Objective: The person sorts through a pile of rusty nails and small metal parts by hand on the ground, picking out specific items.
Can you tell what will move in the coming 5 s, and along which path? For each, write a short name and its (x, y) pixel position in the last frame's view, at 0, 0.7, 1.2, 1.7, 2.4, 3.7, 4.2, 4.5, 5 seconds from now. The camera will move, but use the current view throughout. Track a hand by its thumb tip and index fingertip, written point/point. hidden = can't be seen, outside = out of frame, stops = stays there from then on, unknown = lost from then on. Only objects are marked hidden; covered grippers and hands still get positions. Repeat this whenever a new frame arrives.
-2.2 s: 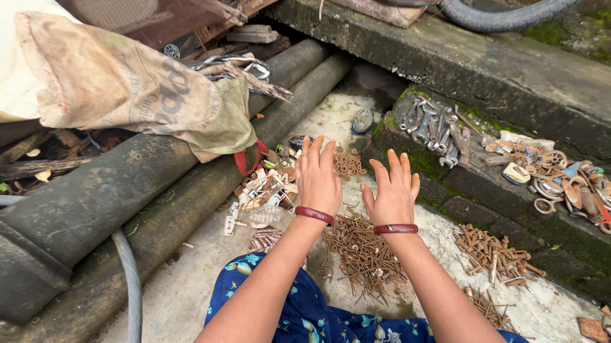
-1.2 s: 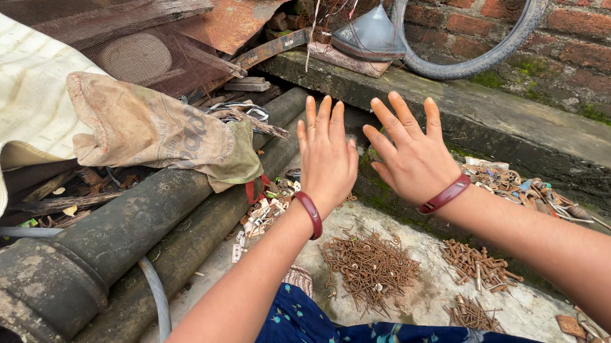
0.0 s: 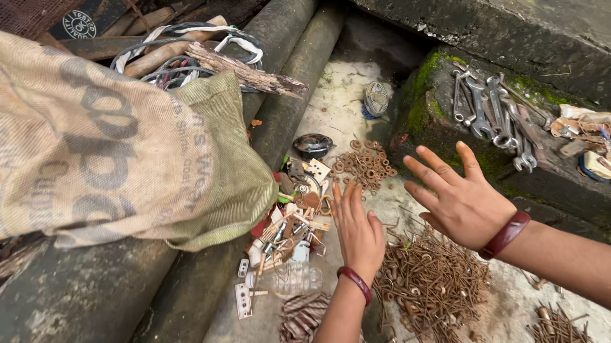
rusty washer: hidden hidden hidden hidden hidden hidden (392, 245) (396, 243) (380, 191)
left hand: (371, 212)/(359, 184) (365, 209)/(353, 186) (358, 220)/(362, 204) (376, 236)/(380, 226) (359, 239)/(362, 231) (360, 236)/(363, 231) (361, 233)/(363, 229) (359, 230)/(362, 227) (350, 224)/(350, 212)
right hand: (421, 216)/(403, 180) (400, 205)/(387, 182) (436, 267)/(436, 242) (406, 285)/(420, 258) (404, 268)/(410, 247) (421, 290)/(422, 278) (393, 251)/(389, 234) (397, 247)/(394, 241) (396, 190)/(395, 186)

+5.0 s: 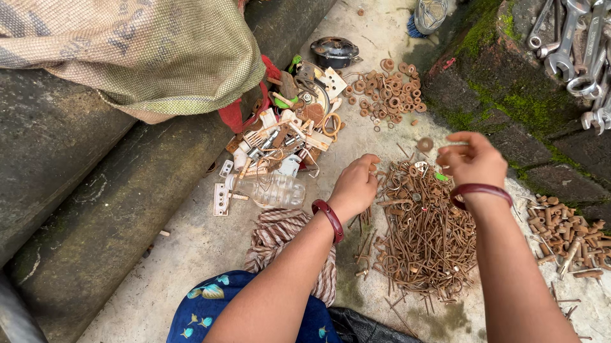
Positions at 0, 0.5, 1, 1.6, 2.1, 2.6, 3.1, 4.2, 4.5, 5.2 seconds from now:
small silver key: (421, 168) hidden hidden hidden hidden hidden hidden (481, 280) (464, 254) (462, 263)
left hand: (370, 176)/(374, 161) (369, 174)/(373, 168) (368, 175)/(372, 172) (368, 175)/(372, 173) (376, 191)/(381, 191) (381, 192)/(385, 191) (403, 210)/(407, 209) (390, 209)/(394, 207) stops
right hand: (448, 150)/(448, 143) (398, 157)/(411, 147) (433, 227)/(427, 221) (395, 234)/(391, 226) (371, 272)/(364, 266) (427, 241)/(444, 222) (430, 248)/(436, 231) (487, 284)/(482, 276) (475, 268)/(471, 262) (474, 278)/(472, 268)

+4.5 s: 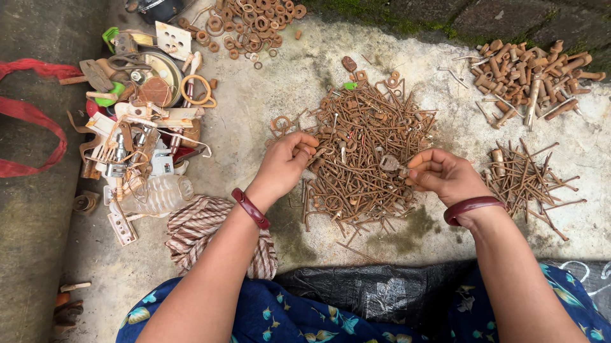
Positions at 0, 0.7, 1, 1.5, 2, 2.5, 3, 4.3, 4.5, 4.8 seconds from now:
small silver key: (392, 165) (397, 175) hidden hidden hidden (380, 157) stops
bent rusty nail: hidden hidden hidden hidden hidden hidden hidden (442, 161) (507, 165) hidden
left hand: (306, 151)/(313, 144) (306, 148)/(313, 145) (308, 148)/(314, 145) (310, 151)/(316, 147) (313, 154)/(319, 149) (321, 159)/(325, 151) (316, 158)/(321, 149) stops
right hand: (415, 172)/(411, 167) (422, 181)/(418, 171) (425, 173)/(425, 164) (389, 186)/(390, 177) (390, 191)/(393, 178) (454, 202)/(459, 189) (460, 180)/(470, 167) (441, 179)/(437, 158) (508, 178)/(512, 157) (463, 179)/(461, 165)

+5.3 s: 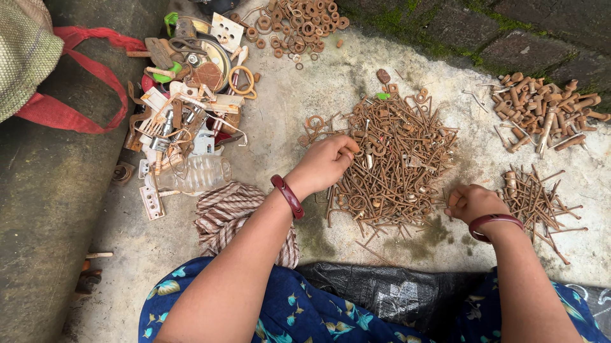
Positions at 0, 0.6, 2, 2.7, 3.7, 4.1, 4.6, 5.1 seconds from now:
long rusty nail: hidden hidden hidden hidden hidden hidden (438, 167) (568, 196)
right hand: (448, 211)/(454, 207) (472, 200)/(473, 189) (556, 207)/(572, 203) (422, 185)/(432, 165) (452, 170)/(453, 163) (538, 198)/(544, 197) (445, 167)/(448, 164) (593, 190)/(601, 188)

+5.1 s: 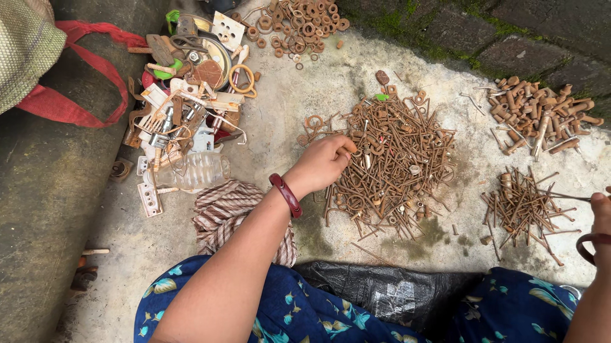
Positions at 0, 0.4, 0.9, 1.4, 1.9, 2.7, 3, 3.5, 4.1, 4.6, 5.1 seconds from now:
rusty nail: hidden (416, 177) (532, 175) hidden hidden hidden hidden hidden hidden hidden hidden
right hand: (594, 191)/(602, 189) (422, 188)/(417, 176) (551, 171)/(556, 172) (457, 185)/(476, 155) (431, 202)/(426, 188) (454, 180)/(454, 165) (418, 190)/(418, 184) (550, 201)/(555, 195) (427, 189)/(430, 184) (561, 198)/(572, 201) (448, 182)/(450, 174)

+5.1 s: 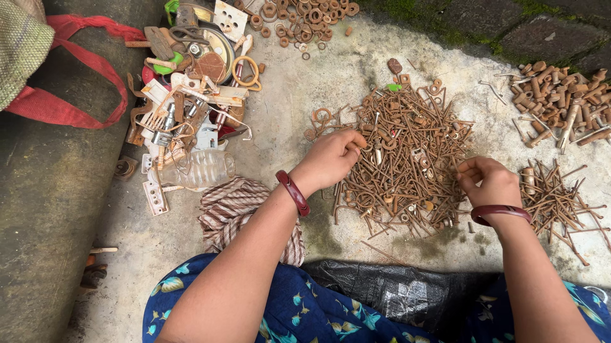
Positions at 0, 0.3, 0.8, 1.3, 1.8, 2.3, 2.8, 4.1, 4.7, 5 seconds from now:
thin metal ring: hidden hidden hidden hidden hidden hidden (454, 186) (371, 103) (146, 216) (146, 216)
rusty nail: (457, 174) (538, 153) hidden hidden hidden hidden hidden hidden hidden hidden
right hand: (461, 178)/(464, 169) (532, 170)/(542, 171) (479, 190)/(488, 183) (476, 186)/(477, 174) (471, 176)/(472, 161) (455, 188)/(455, 172) (448, 203)/(448, 189) (373, 135)/(370, 107) (474, 198)/(479, 183) (421, 179)/(426, 159)

